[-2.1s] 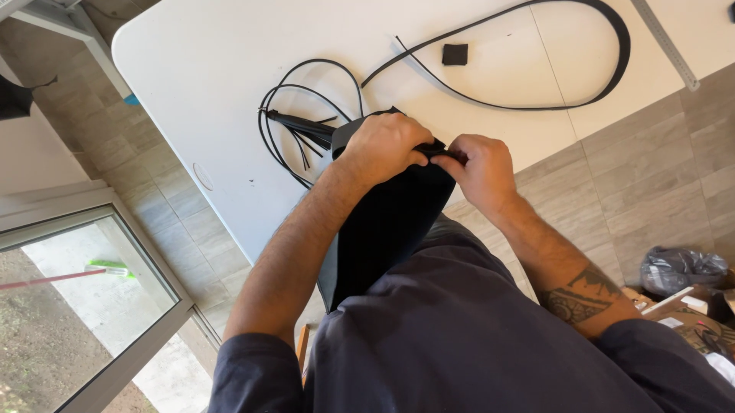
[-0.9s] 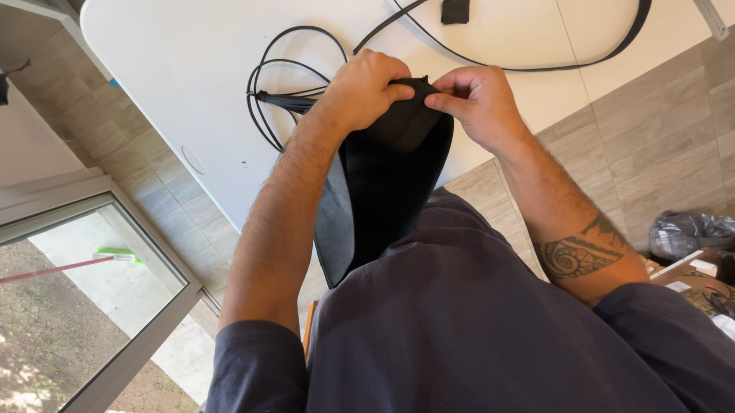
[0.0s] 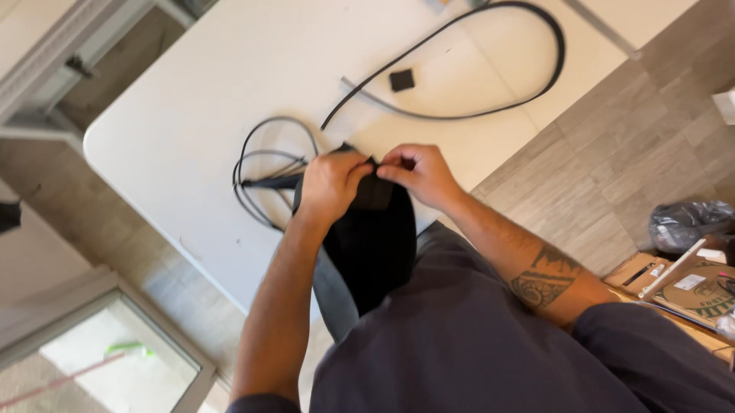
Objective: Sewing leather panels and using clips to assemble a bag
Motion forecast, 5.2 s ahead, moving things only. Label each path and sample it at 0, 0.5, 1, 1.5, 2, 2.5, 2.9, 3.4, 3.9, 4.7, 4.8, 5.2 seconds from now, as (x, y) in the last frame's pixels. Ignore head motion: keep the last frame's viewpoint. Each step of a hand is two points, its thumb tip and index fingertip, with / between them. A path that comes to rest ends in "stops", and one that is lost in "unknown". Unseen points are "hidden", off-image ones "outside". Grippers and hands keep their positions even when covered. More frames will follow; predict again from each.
black leather bag: (358, 241) (358, 202) (335, 207) (318, 220) (322, 222) (333, 215) (334, 215) (342, 221) (352, 237) stops
small glass jar: hidden outside outside (332, 62) (329, 32) outside outside outside hidden hidden hidden hidden
bunch of colorful sewing clips: hidden outside (409, 6) (333, 67) (326, 79) stops
left hand: (372, 168)/(367, 164) (372, 188)/(370, 183) (370, 189)/(365, 187) (361, 195)/(361, 204) (364, 197)/(362, 206) (363, 193)/(363, 194) (360, 188)/(358, 189) (345, 171)/(341, 167) (353, 178)/(349, 171) (349, 185)/(347, 178) stops
right hand: (381, 167)/(383, 158) outside (398, 28)/outside (353, 66)/(329, 48) (344, 45)/(344, 9) (380, 28)/outside (359, 57)/(356, 49) (385, 109)/(382, 102) (355, 178)/(363, 172) (358, 183)/(364, 181) (358, 184)/(364, 180) (362, 188)/(369, 183)

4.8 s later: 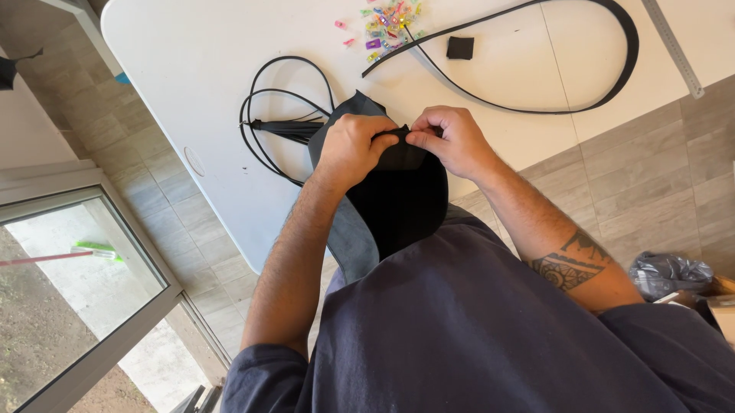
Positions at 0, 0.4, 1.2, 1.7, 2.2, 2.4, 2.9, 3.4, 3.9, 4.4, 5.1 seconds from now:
black leather bag: (381, 190) (381, 189) (384, 189) (384, 189) (384, 188) (383, 189) (384, 190) (370, 181) (371, 182) (374, 179) (368, 147)
yellow sewing clip: hidden hidden hidden hidden (409, 124) (407, 129) (406, 137) (385, 98) (382, 111) (384, 120) (370, 108)
left hand: (397, 137)/(396, 128) (398, 134)/(396, 129) (400, 133)/(397, 131) (402, 133)/(400, 131) (403, 134)/(402, 134) (405, 137)/(403, 138) (403, 139)/(400, 139) (379, 106)/(375, 101) (392, 112)/(388, 107) (395, 115)/(393, 112) (379, 99)/(378, 95)
right hand: (406, 138)/(412, 136) (408, 144)/(416, 141) (418, 145)/(423, 133) (436, 115)/(430, 110) (412, 124)/(420, 120) (411, 130)/(415, 127) (410, 132)/(409, 126) (402, 107)/(400, 109) (398, 121)/(400, 123) (403, 120)/(404, 121) (420, 37)/(418, 41)

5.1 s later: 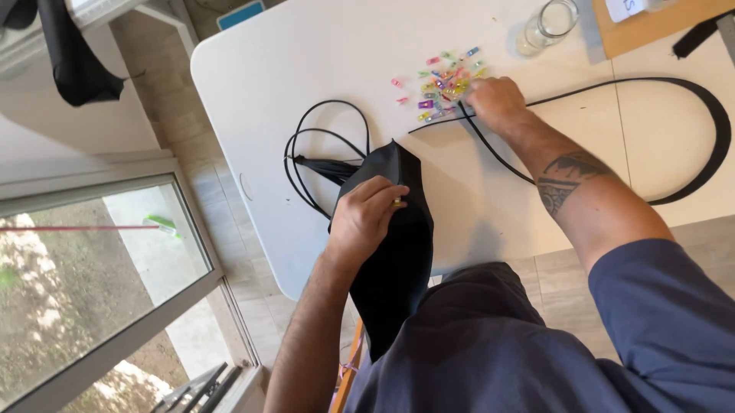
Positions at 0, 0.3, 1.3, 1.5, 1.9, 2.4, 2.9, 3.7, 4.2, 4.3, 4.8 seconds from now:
black leather bag: (388, 241) (382, 248) (382, 267) (383, 266) (384, 269) (386, 268) (387, 266) (386, 268) (386, 266) (385, 267) (394, 260)
yellow sewing clip: (397, 203) (398, 197) (408, 205) (414, 204) (412, 205) hidden hidden (410, 203) (408, 196) (411, 196) (423, 198)
green sewing clip: hidden (470, 111) (434, 193) (424, 216) (422, 212) hidden hidden hidden (425, 205) (426, 209) (433, 203)
left hand: (406, 197)/(407, 192) (406, 193)/(406, 186) (391, 206)/(391, 196) (394, 207)/(395, 199) (395, 203)/(393, 198) (404, 208)/(402, 206) (400, 207)/(398, 211) (400, 203)/(395, 209) (407, 208)/(409, 189) (417, 212)/(424, 191) (425, 204)/(424, 195)
right hand: (476, 103)/(473, 105) (469, 118)/(472, 115) (408, 213)/(409, 193) (393, 214)/(395, 205) (398, 213)/(401, 203) (405, 210)/(413, 206) (397, 215)/(412, 213) (400, 217)/(411, 198) (418, 210)/(425, 203) (422, 209)/(428, 205) (425, 207)/(430, 202)

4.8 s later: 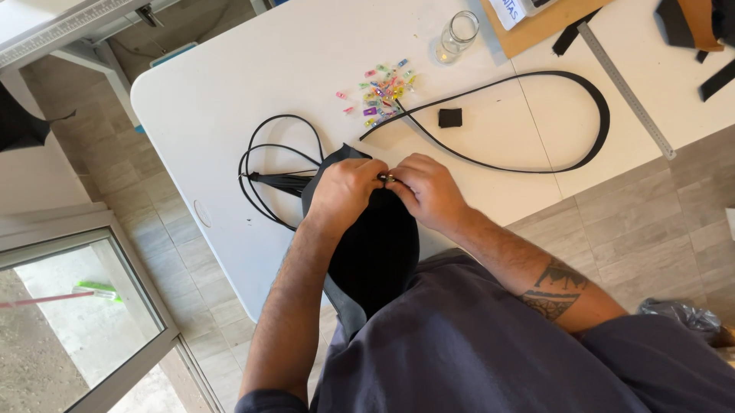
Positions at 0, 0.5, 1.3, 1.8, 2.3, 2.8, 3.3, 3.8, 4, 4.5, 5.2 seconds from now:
black leather bag: (365, 239) (366, 228) (366, 220) (358, 220) (353, 231) (345, 238) (340, 234) (341, 232) (340, 235) (338, 236) (345, 229)
yellow sewing clip: (382, 177) (388, 177) (394, 192) (397, 189) (396, 187) (382, 188) (370, 184) (379, 185) (377, 183) hidden hidden
green sewing clip: (392, 179) (398, 185) (408, 195) (408, 192) (407, 190) (394, 193) (393, 191) (391, 188) (389, 187) hidden hidden
clear white sewing clip: hidden hidden (411, 95) (408, 96) (390, 175) (387, 174) (382, 174) (378, 173) (366, 182) (360, 189) hidden
left hand: (384, 184)/(383, 176) (382, 175)/(385, 165) (361, 201)/(359, 200) (360, 198)/(367, 198) (360, 195)/(370, 200) (349, 200)/(354, 193) (351, 201)/(342, 195) (359, 197)/(359, 198) (357, 198)/(358, 198) (354, 198)/(355, 201) (344, 265)/(333, 243)
right hand: (385, 181)/(389, 177) (398, 182)/(400, 183) (408, 98)/(414, 86) (410, 99)/(410, 93) (394, 166)/(388, 162) (431, 213)/(422, 214) (371, 186)/(369, 178) (381, 172)/(384, 167) (375, 173)/(371, 176) (367, 174)/(374, 188) (372, 188)/(378, 183)

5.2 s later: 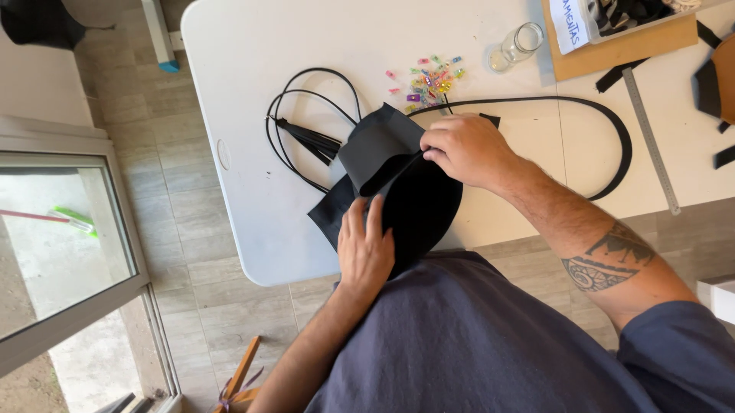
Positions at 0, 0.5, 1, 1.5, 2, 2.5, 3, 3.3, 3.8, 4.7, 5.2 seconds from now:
black leather bag: (390, 189) (368, 208) (358, 230) (352, 244) (356, 253) (362, 253) stops
green sewing clip: hidden (448, 191) (450, 228) (458, 237) hidden hidden hidden hidden hidden hidden hidden
clear white sewing clip: hidden hidden hidden (461, 209) (465, 221) (469, 233) (465, 235) (463, 235) (466, 235) (471, 236) (471, 232)
left hand: (380, 225)/(379, 199) (290, 183)/(313, 165) (320, 190)/(341, 182) (428, 251)/(425, 224) (429, 226)/(426, 226) (437, 227)/(431, 213) (438, 232)/(438, 214) (436, 235)/(433, 223) (438, 235)/(443, 222) (445, 236)/(430, 238) (440, 232)/(435, 237)
right hand: (426, 156)/(432, 153) (425, 164)/(428, 167) (434, 200)/(430, 198) (443, 212)/(441, 210) (445, 219)/(442, 215) (448, 227)/(449, 223) (449, 229)/(448, 229) (447, 232)/(448, 234) (452, 230)/(449, 232) stops

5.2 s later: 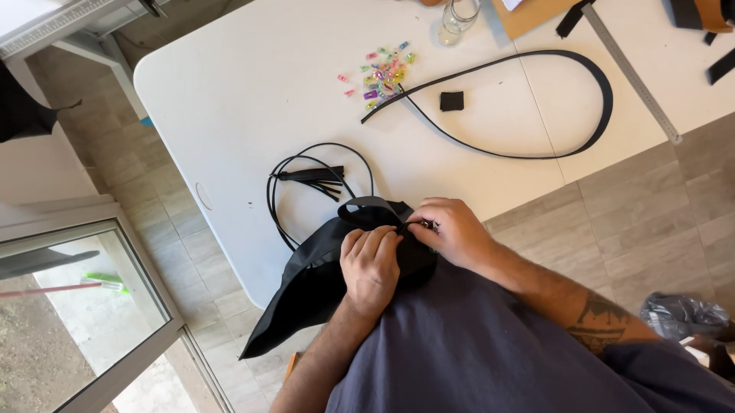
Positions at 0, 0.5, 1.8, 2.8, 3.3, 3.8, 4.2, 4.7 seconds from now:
black leather bag: (333, 273) (328, 272) (337, 254) (336, 241) (324, 267) (318, 284) (329, 287) (332, 286)
yellow sewing clip: hidden hidden (437, 235) (430, 226) (427, 240) (426, 254) (441, 251) (443, 256)
green sewing clip: hidden hidden (442, 249) (434, 238) (430, 255) (429, 271) (444, 266) (447, 271)
clear white sewing clip: (433, 226) (432, 227) (431, 226) (425, 218) (421, 231) (419, 246) hidden hidden
pale teal sewing clip: hidden hidden hidden hidden (413, 222) (404, 244) (414, 241) (428, 237)
left hand: (400, 233)/(397, 239) (397, 231)/(394, 245) (401, 237)/(402, 248) (400, 227)/(404, 223) (397, 245)/(404, 237) (393, 264)/(405, 248) (388, 267)/(378, 256) (394, 260)/(386, 274)
right hand: (409, 227)/(410, 226) (409, 229)/(410, 224) (429, 76)/(420, 62) unknown

